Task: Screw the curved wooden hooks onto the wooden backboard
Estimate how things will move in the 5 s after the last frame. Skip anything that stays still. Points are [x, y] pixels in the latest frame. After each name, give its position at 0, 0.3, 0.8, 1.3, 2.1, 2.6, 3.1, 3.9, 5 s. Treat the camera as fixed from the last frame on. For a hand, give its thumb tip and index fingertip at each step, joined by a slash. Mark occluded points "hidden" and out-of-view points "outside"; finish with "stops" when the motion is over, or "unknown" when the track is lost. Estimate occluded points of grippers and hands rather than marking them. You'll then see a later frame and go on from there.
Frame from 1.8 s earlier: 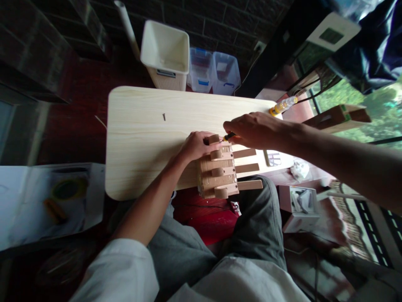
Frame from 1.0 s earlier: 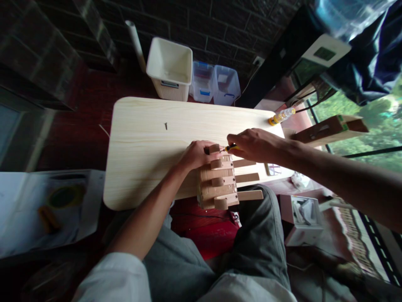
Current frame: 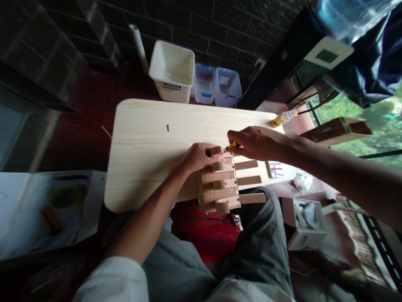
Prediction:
yellow and black screwdriver: [232, 146] [233, 146] [231, 147] [234, 153] [231, 162] [230, 161] [234, 160] [234, 158] [232, 163]
wooden backboard with curved hooks: [220, 183] [221, 183] [221, 185] [223, 188] [224, 197] [224, 197] [221, 196] stops
left hand: [222, 157]/[222, 153] [223, 158]/[222, 152] [222, 157]/[222, 152] [223, 161]/[223, 154] [221, 168]/[221, 160] [221, 168]/[220, 160] [223, 169]/[222, 161] [222, 170]/[221, 163] [222, 170]/[219, 166]
right hand: [232, 151]/[231, 145] [234, 150]/[232, 146] [235, 150]/[232, 146] [236, 157]/[231, 150] [230, 165]/[232, 157] [231, 164]/[231, 158] [233, 165]/[230, 158] [234, 165]/[233, 157] [231, 167]/[230, 159]

